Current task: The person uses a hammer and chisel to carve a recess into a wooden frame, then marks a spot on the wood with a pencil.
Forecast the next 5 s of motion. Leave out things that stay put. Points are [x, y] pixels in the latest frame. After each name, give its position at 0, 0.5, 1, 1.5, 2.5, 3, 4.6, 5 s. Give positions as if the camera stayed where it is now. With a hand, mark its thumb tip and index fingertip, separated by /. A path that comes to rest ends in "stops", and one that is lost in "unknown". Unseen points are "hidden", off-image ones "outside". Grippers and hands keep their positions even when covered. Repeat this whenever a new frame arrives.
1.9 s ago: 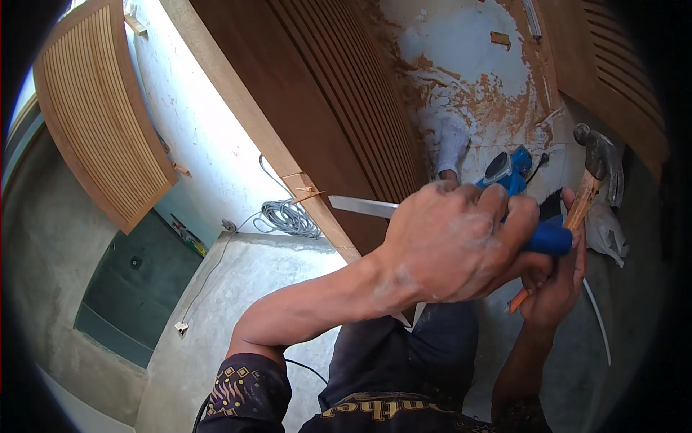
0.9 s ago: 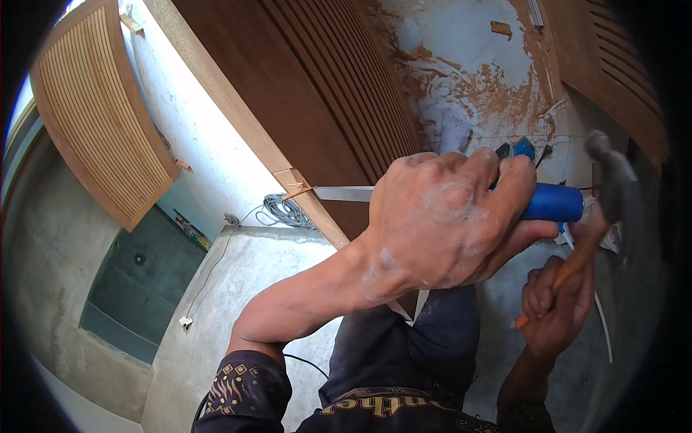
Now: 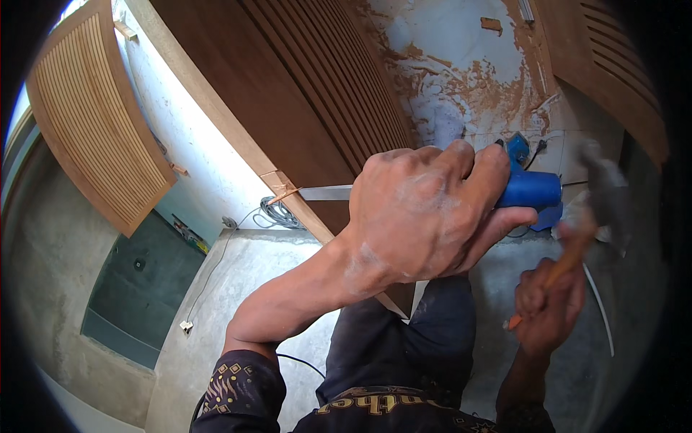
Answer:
blue-handled chisel: [432, 192] [430, 190] [422, 188] [430, 195] [435, 198] [435, 196] [435, 194] [430, 156]
claw hammer with orange wooden handle: [577, 242] [576, 242] [563, 230] [579, 227] [574, 223] [575, 222] [580, 243] [581, 238]
left hand: [523, 223]/[480, 175] [520, 213]/[477, 172] [512, 205]/[461, 175] [532, 223]/[482, 175] [530, 214]/[487, 175] [527, 212]/[486, 170] [523, 210]/[477, 175] [532, 158]/[471, 132]
right hand: [583, 275]/[571, 226] [571, 267]/[555, 223] [559, 258]/[544, 219] [582, 241]/[569, 208] [577, 234]/[566, 206] [579, 232]/[568, 204] [560, 268]/[541, 233] [581, 258]/[567, 223]

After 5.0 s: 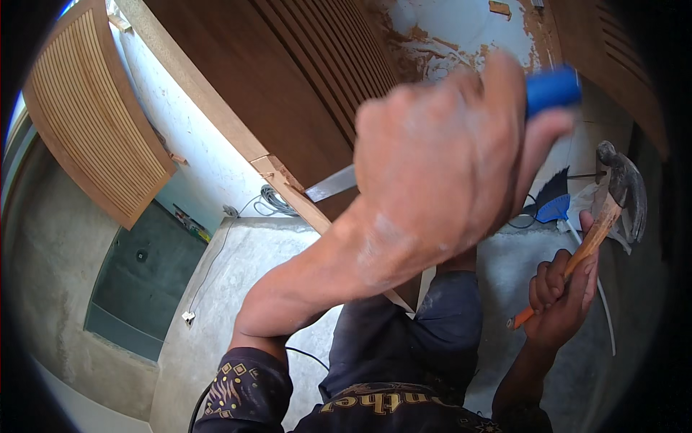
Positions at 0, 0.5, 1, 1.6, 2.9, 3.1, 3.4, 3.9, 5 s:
blue-handled chisel: [443, 136] [454, 201] [452, 198] [452, 195] [457, 198] [459, 200] [458, 200] [458, 198] [446, 177]
claw hammer with orange wooden handle: [597, 232] [595, 228] [594, 224] hidden [607, 242] [598, 257] [604, 261] [610, 259] [600, 240]
left hand: [558, 144]/[490, 110] [553, 221]/[511, 183] [551, 220]/[505, 182] [550, 219]/[504, 180] [552, 224]/[507, 183] [554, 228]/[508, 185] [553, 227]/[509, 185] [550, 223]/[508, 183] [542, 187]/[494, 159]

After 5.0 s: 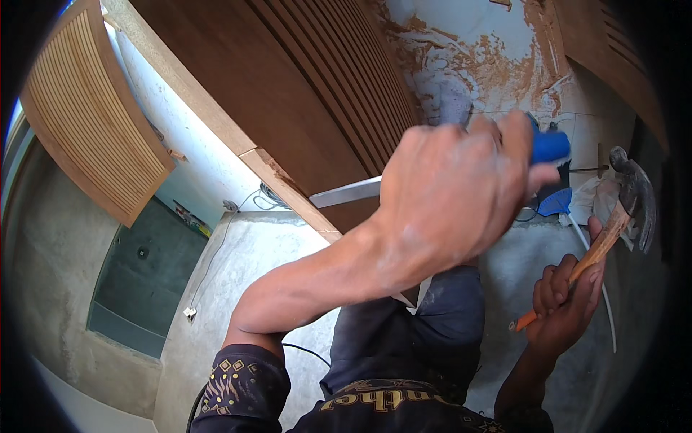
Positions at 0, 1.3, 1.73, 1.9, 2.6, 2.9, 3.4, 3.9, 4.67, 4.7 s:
blue-handled chisel: [441, 172] [451, 201] [450, 199] [450, 200] [452, 202] [451, 203] [447, 203] [443, 191] [469, 179] [467, 188]
claw hammer with orange wooden handle: [604, 240] [609, 237] [608, 236] [602, 239] [575, 253] [573, 257] [569, 256] [595, 248] [599, 240] [600, 241]
left hand: [545, 184]/[493, 152] [553, 221]/[510, 182] [551, 218]/[506, 180] [552, 222]/[506, 182] [551, 230]/[508, 184] [551, 230]/[508, 185] [545, 225]/[499, 186] [541, 193]/[492, 169] [587, 188]/[538, 143] [579, 198]/[533, 155]
right hand: [606, 263]/[590, 223] [611, 254]/[603, 218] [611, 254]/[600, 216] unknown

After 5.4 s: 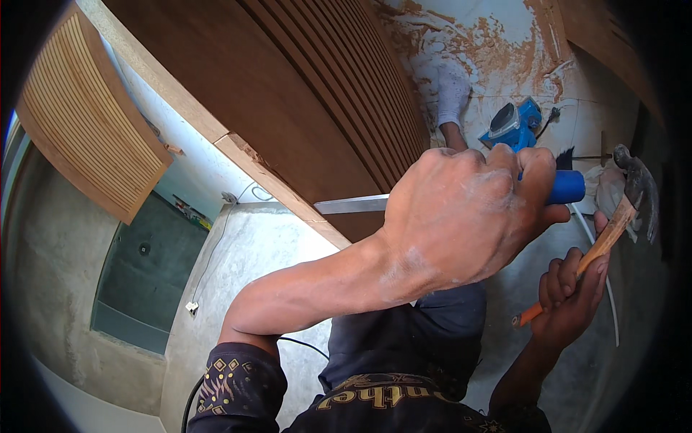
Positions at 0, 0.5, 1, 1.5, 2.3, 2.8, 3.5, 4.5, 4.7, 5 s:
blue-handled chisel: [452, 197] [452, 194] [454, 194] [455, 198] [479, 223] [459, 220] [457, 214] [449, 206] [425, 236] [307, 231]
claw hammer with orange wooden handle: [607, 236] [589, 252] [602, 253] [606, 258] [611, 239] [599, 238] [586, 267] [588, 252] stops
left hand: [552, 210]/[508, 177] [556, 209]/[508, 175] [554, 213]/[508, 177] [554, 217]/[510, 181] [584, 246]/[551, 200] [551, 240]/[519, 207] [557, 244]/[515, 203] [544, 209]/[497, 186] [525, 263]/[487, 226] [377, 218]/[321, 207]
right hand: [610, 257]/[596, 217] [586, 278]/[569, 235] [591, 278]/[574, 237] [593, 280]/[574, 239] [601, 270]/[591, 243] [599, 259]/[571, 241] [588, 293]/[575, 250] [589, 275]/[574, 234] [586, 271]/[571, 231] [578, 267]/[575, 231]

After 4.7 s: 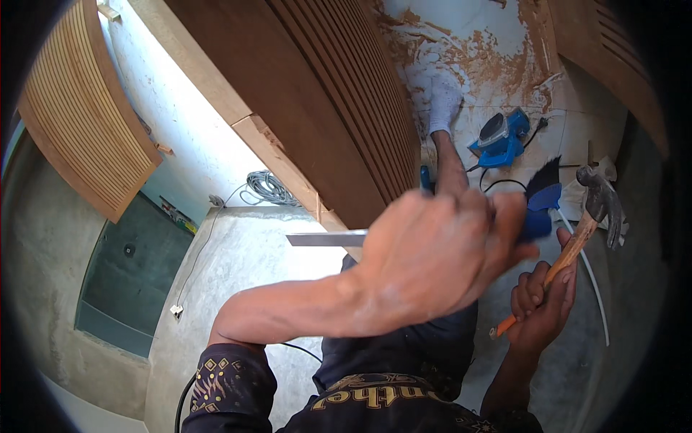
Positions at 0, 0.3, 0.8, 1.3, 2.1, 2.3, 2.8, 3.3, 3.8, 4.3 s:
blue-handled chisel: [422, 233] [310, 225] [270, 175] [291, 162] [243, 190] [300, 196] [361, 266] [482, 153] [480, 117] [477, 113]
claw hammer with orange wooden handle: [574, 242] [574, 247] [559, 269] [512, 309] [511, 277] [515, 272] [541, 277] [588, 256] [613, 240] [645, 295]
left hand: [516, 256]/[481, 223] [378, 214]/[325, 201] [334, 172]/[276, 170] [331, 158]/[292, 158] [287, 167]/[265, 172] [322, 186]/[300, 176] [422, 296]/[393, 282] [564, 218]/[551, 188] [566, 159]/[548, 143] [564, 155]/[546, 134]
right hand: [573, 266]/[558, 232] [566, 264]/[561, 231] [548, 286]/[552, 243] [489, 325]/[509, 274] [483, 290]/[501, 241] [492, 286]/[506, 239] [527, 286]/[536, 241] [574, 269]/[578, 224] [597, 256]/[601, 207] [630, 333]/[636, 249]

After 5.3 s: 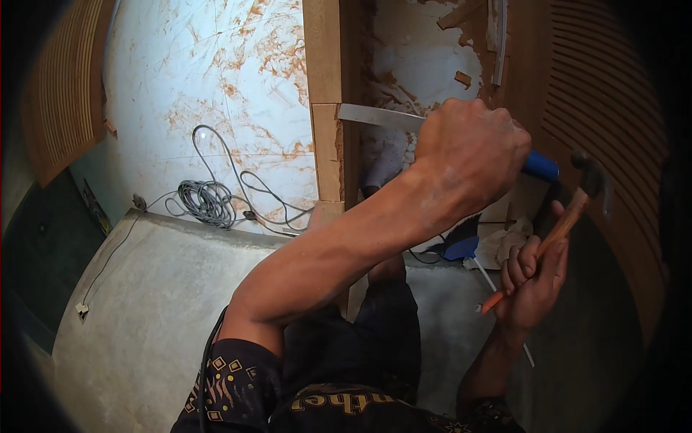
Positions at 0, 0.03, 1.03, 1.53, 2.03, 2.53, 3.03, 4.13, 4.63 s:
blue-handled chisel: [452, 135] [453, 136] [449, 132] [454, 151] [460, 146] [457, 142] [451, 136] [443, 134] [430, 135]
claw hammer with orange wooden handle: [562, 226] [563, 226] [551, 225] [551, 227] [564, 229] [566, 238] [542, 230] [530, 227] [532, 229]
left hand: [496, 158]/[487, 153] [496, 158]/[487, 153] [497, 151]/[486, 149] [505, 172]/[494, 163] [507, 165]/[497, 160] [502, 161]/[493, 154] [496, 158]/[486, 150] [491, 151]/[481, 149] [485, 156]/[474, 154]
right hand: [557, 235]/[543, 201] [559, 235]/[544, 202] [553, 235]/[539, 201] [555, 240]/[542, 206] [569, 242]/[557, 206] [562, 250]/[550, 214] [549, 238]/[535, 205] [546, 233]/[528, 203] [540, 237]/[526, 207]

